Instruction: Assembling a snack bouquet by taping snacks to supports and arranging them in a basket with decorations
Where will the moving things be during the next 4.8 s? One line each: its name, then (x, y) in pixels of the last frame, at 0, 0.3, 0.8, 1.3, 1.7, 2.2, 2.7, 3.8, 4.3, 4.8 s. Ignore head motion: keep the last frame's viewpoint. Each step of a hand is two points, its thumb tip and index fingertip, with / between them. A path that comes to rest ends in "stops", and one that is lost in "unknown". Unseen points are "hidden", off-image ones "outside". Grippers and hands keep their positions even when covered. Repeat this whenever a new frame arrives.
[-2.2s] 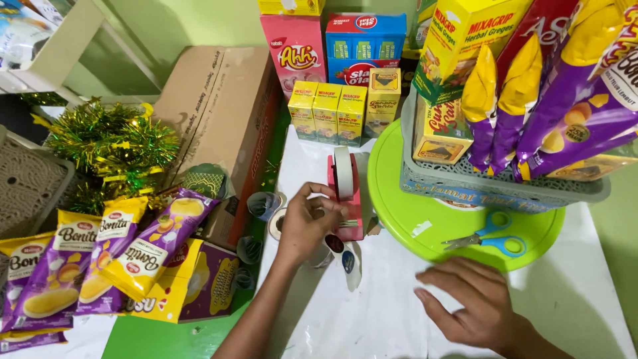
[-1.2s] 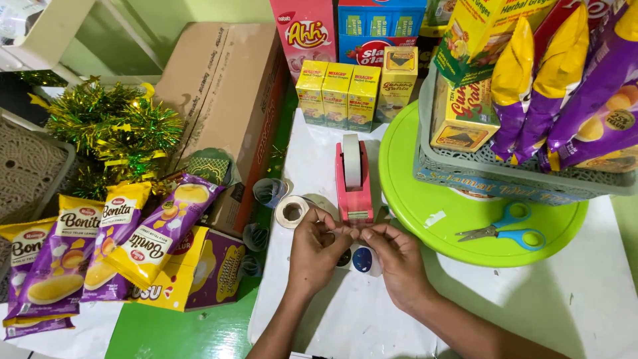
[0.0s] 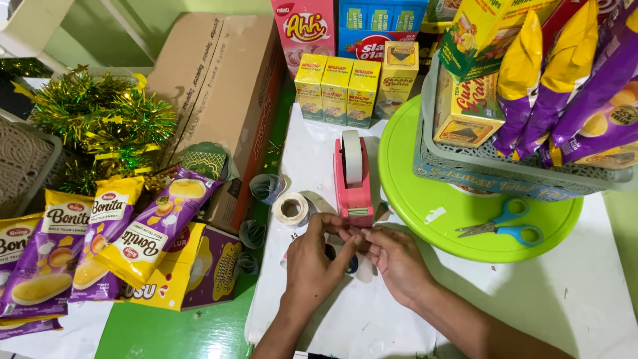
blue-handled scissors: (496, 226) (496, 226) (496, 226) (496, 226) (496, 226) (496, 226) (496, 226) (496, 226) (496, 226) (522, 247)
roll and strip of round thank-you stickers: (347, 262) (347, 262) (347, 262) (347, 262) (347, 262) (347, 262) (347, 262) (347, 262) (347, 262) (355, 234)
left hand: (354, 240)/(338, 226) (349, 241)/(337, 223) (348, 246)/(336, 228) (412, 299)/(400, 277) (489, 290)/(502, 259) (500, 264)/(496, 257) (456, 246)/(458, 248) (438, 236)/(447, 221) (353, 287)/(334, 290) (382, 257)/(371, 270)
right hand: (363, 234)/(360, 235) (355, 233)/(351, 230) (353, 239)/(346, 235) (452, 284)/(440, 257) (507, 290)/(526, 263) (554, 311)/(542, 284) (498, 320)/(488, 296) (498, 292)/(500, 276) (547, 238)/(527, 213) (547, 272)/(529, 241)

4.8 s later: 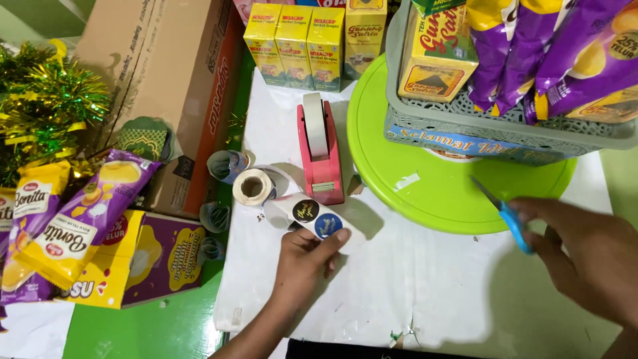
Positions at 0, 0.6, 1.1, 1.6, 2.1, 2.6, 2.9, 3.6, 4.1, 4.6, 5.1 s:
blue-handled scissors: (505, 213) (391, 248) (386, 254) (386, 252) (389, 251) (394, 252) (403, 258) (428, 246) (472, 237) (445, 254) (435, 257)
roll and strip of round thank-you stickers: (306, 211) (307, 207) (303, 203) (308, 204) (312, 206) (318, 212) (325, 225) (375, 214) (388, 231) (403, 236) (406, 239)
left hand: (347, 234)/(335, 249) (365, 210)/(356, 229) (356, 214)/(343, 223) (365, 215)/(354, 228) (369, 216)/(359, 225) (377, 228)/(366, 223) (380, 305)/(365, 290) (398, 202)/(394, 196) (414, 215)/(419, 219) (410, 219)/(409, 208) (414, 221)/(409, 208)
right hand: (531, 239)/(513, 207) (385, 283)/(387, 239) (379, 287)/(375, 245) (378, 287)/(375, 246) (380, 284)/(379, 244) (382, 284)/(385, 251) (392, 287)/(397, 251) (410, 280)/(420, 240) (428, 241)/(449, 222) (448, 255)/(444, 231) (442, 249)/(440, 238)

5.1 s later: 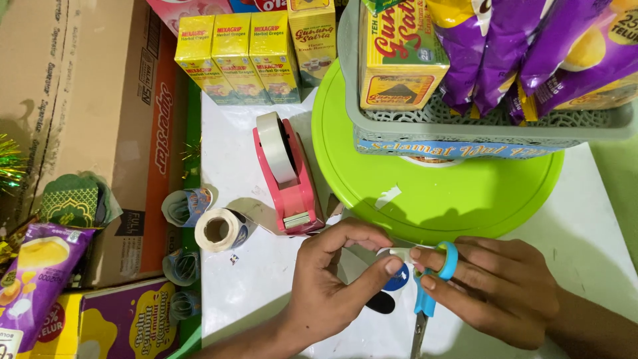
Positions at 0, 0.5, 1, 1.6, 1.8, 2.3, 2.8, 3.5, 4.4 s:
blue-handled scissors: (427, 298) (461, 254) (445, 249) (438, 242) (435, 238) (437, 237) (434, 240) (434, 239) (433, 249)
roll and strip of round thank-you stickers: (390, 278) (389, 281) (398, 283) (389, 285) (388, 286) (387, 284) (380, 281) (383, 287) (378, 290)
left hand: (396, 260)/(388, 243) (395, 259)/(391, 250) (411, 271)/(403, 256) (398, 257)/(392, 256) (403, 262)/(394, 251) (403, 260)/(394, 255) (392, 254)/(394, 249) (393, 252)/(386, 259) (397, 258)/(392, 257)
right hand: (433, 288)/(429, 277) (424, 261)/(449, 234) (417, 265)/(431, 241) (414, 272)/(427, 242) (414, 269)/(421, 234) (413, 268)/(423, 234) (411, 272)/(419, 234) (413, 269)/(422, 232) (410, 283)/(417, 246)

